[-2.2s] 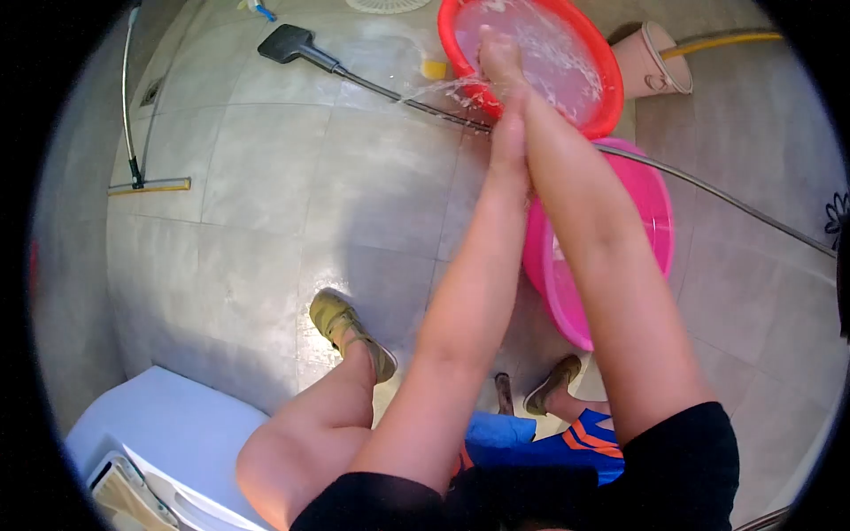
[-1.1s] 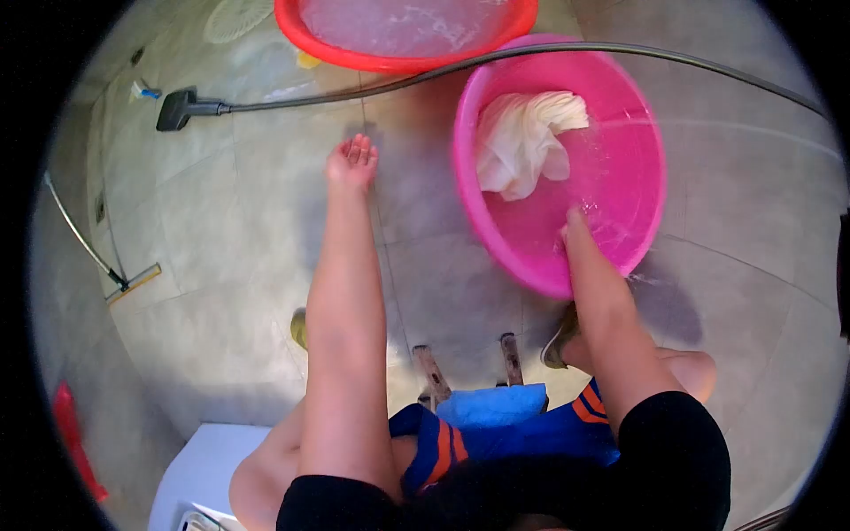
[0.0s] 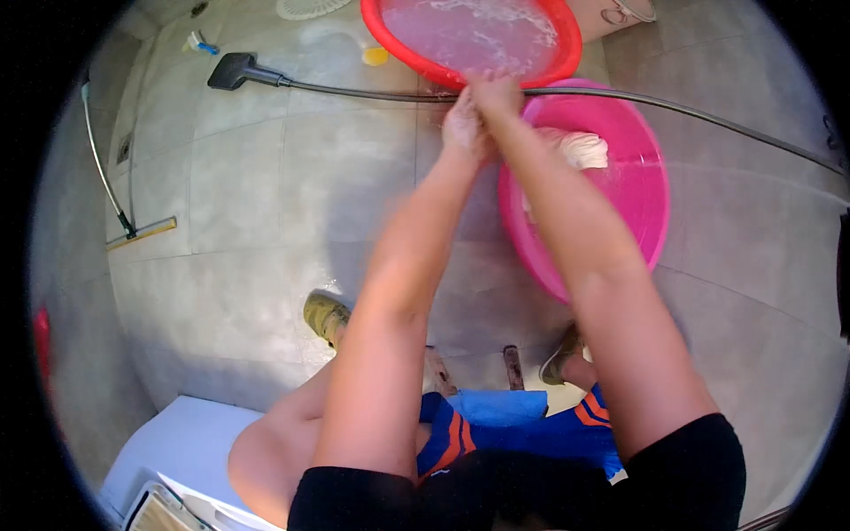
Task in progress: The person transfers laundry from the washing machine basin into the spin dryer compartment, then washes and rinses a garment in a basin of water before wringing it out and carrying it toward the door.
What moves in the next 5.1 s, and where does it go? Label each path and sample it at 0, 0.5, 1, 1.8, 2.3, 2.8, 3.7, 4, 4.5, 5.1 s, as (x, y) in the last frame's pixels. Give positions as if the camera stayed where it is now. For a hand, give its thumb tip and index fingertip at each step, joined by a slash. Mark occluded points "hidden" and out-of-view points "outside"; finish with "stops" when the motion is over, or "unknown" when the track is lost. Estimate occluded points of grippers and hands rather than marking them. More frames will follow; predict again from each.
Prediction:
white garment: (574, 150) (574, 150) (574, 150) (574, 150) (574, 150) (571, 165) (567, 183) (665, 193) (635, 192) (561, 179)
left hand: (498, 108)/(503, 79) (422, 144)/(424, 143) (437, 67)/(481, 64) (359, 72)/(342, 77) unknown
right hand: (454, 75)/(479, 74) (578, 224)/(568, 225) (484, 61)/(479, 72) (505, 145)/(495, 135) (604, 223)/(605, 219) (568, 177)/(591, 159) (612, 194)/(609, 173) (740, 232)/(738, 193) (714, 210)/(694, 189) (545, 200)/(572, 173)

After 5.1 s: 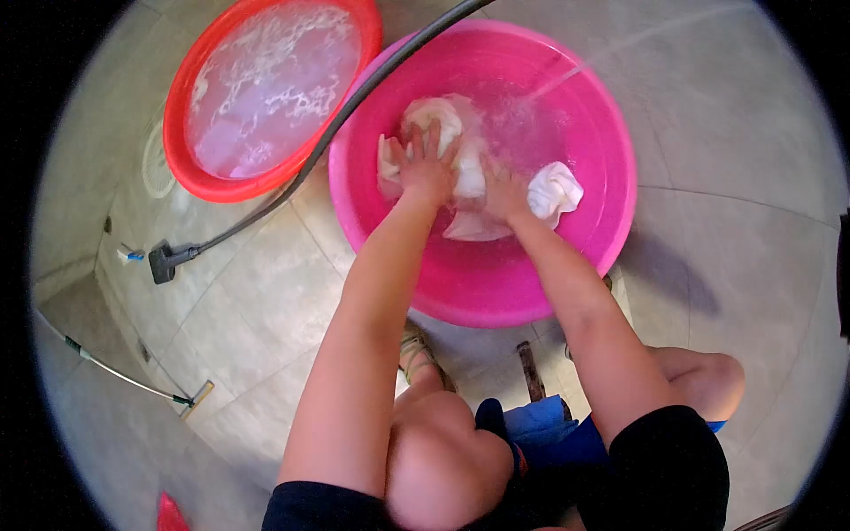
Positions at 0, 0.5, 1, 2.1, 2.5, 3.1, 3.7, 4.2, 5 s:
white garment: (467, 170) (457, 165) (574, 182) (485, 181) (467, 172) (496, 179) (498, 165) (491, 178) (767, 239)
left hand: (453, 175)/(459, 137) (431, 142)/(413, 133) (437, 123)/(470, 140) (461, 183)/(461, 149) (462, 187)/(459, 161) (450, 170)/(438, 163) (450, 177)/(426, 141) (445, 146)/(432, 139) unknown
right hand: (463, 207)/(478, 152) (489, 199)/(482, 184) (693, 245)/(693, 134) (531, 168)/(527, 148) unknown

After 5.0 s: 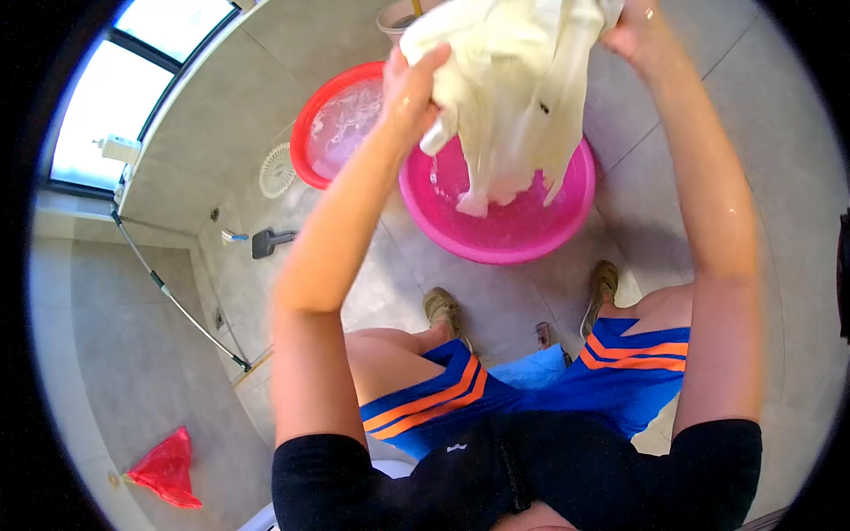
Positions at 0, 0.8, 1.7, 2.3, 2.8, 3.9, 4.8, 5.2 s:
white garment: (511, 90) (499, 205) (499, 189) (479, 90) hidden (491, 171) (495, 187) (496, 178)
left hand: (448, 51)/(438, 39) (492, 177)/(478, 159) (459, 165)/(465, 163) outside/(414, 5) unknown
right hand: outside (499, 167)/(503, 151) (526, 146)/(529, 144) (560, 4)/outside unknown

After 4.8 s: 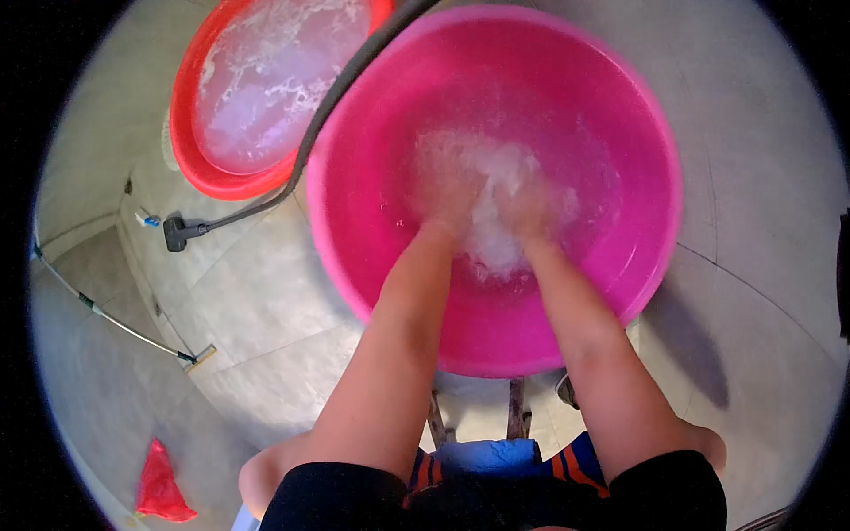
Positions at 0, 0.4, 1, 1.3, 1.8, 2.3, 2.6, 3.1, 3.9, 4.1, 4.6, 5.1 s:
white garment: (491, 202) (496, 182) (495, 219) (492, 207) (494, 218) (496, 201) (487, 175) (494, 192) (506, 194) (506, 211) (499, 205) (501, 205)
left hand: (481, 170)/(452, 138) (469, 134)/(463, 138) (497, 199)/(478, 163) (485, 150)/(466, 138) (469, 167)/(443, 160) (482, 171)/(463, 159) (452, 107)/(468, 118) (483, 183)/(458, 148) (480, 169)/(470, 159) (472, 194)/(451, 175) (443, 190)/(413, 173) (488, 173)/(465, 148)
right hand: (496, 189)/(517, 158) (539, 121)/(511, 140) (491, 216)/(512, 177) (493, 158)/(518, 150) (514, 189)/(541, 162) (496, 186)/(511, 168) (531, 113)/(509, 131) (519, 203)/(552, 149) (529, 172)/(534, 159) (540, 233)/(546, 207) (537, 239)/(551, 216) (512, 178)/(519, 143)

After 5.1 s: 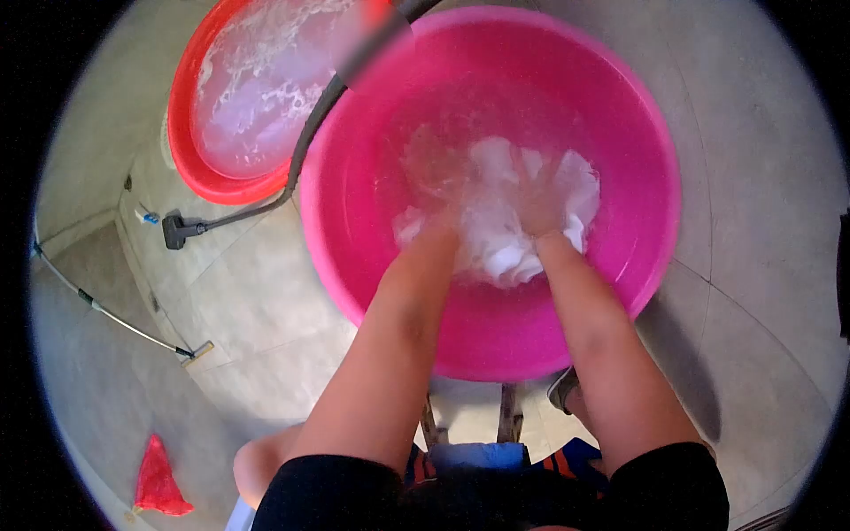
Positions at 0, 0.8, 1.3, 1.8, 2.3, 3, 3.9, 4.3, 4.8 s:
white garment: (498, 212) (521, 245) (524, 371) hidden (486, 221) (488, 202) hidden (535, 321) (505, 220)
left hand: (486, 180)/(463, 154) (451, 258)/(429, 229) (482, 323)/(461, 236) unknown
right hand: (510, 186)/(518, 151) (611, 234)/(586, 204) (739, 350)/(747, 330) unknown

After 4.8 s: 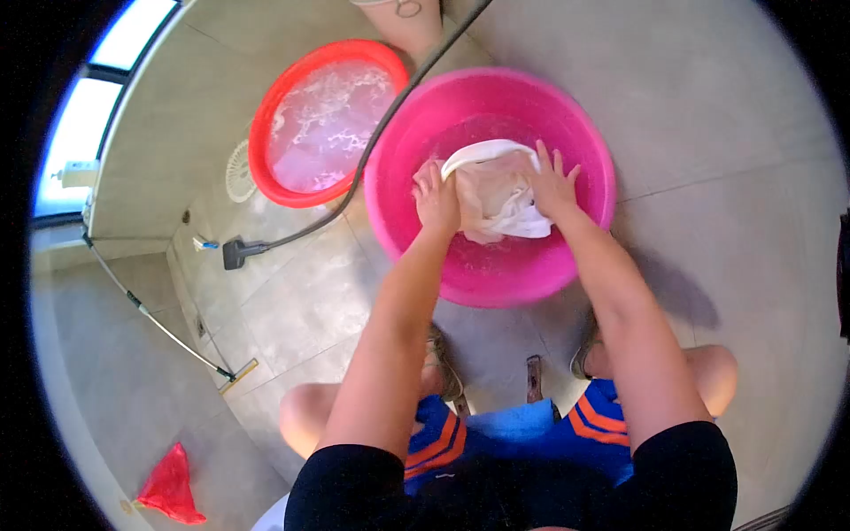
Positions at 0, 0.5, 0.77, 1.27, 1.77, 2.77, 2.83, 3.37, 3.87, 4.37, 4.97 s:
white garment: (494, 192) (489, 190) (488, 186) (488, 186) (491, 189) hidden hidden (487, 184) (490, 185) (485, 180) (483, 173)
left hand: (447, 200)/(450, 166) (477, 202)/(463, 183) (487, 199)/(467, 178) (463, 191)/(444, 176) (457, 185)/(452, 174) unknown
right hand: (538, 184)/(523, 152) (508, 197)/(504, 183) (501, 199)/(510, 173) (509, 186)/(519, 159) (510, 163)/(520, 161) unknown

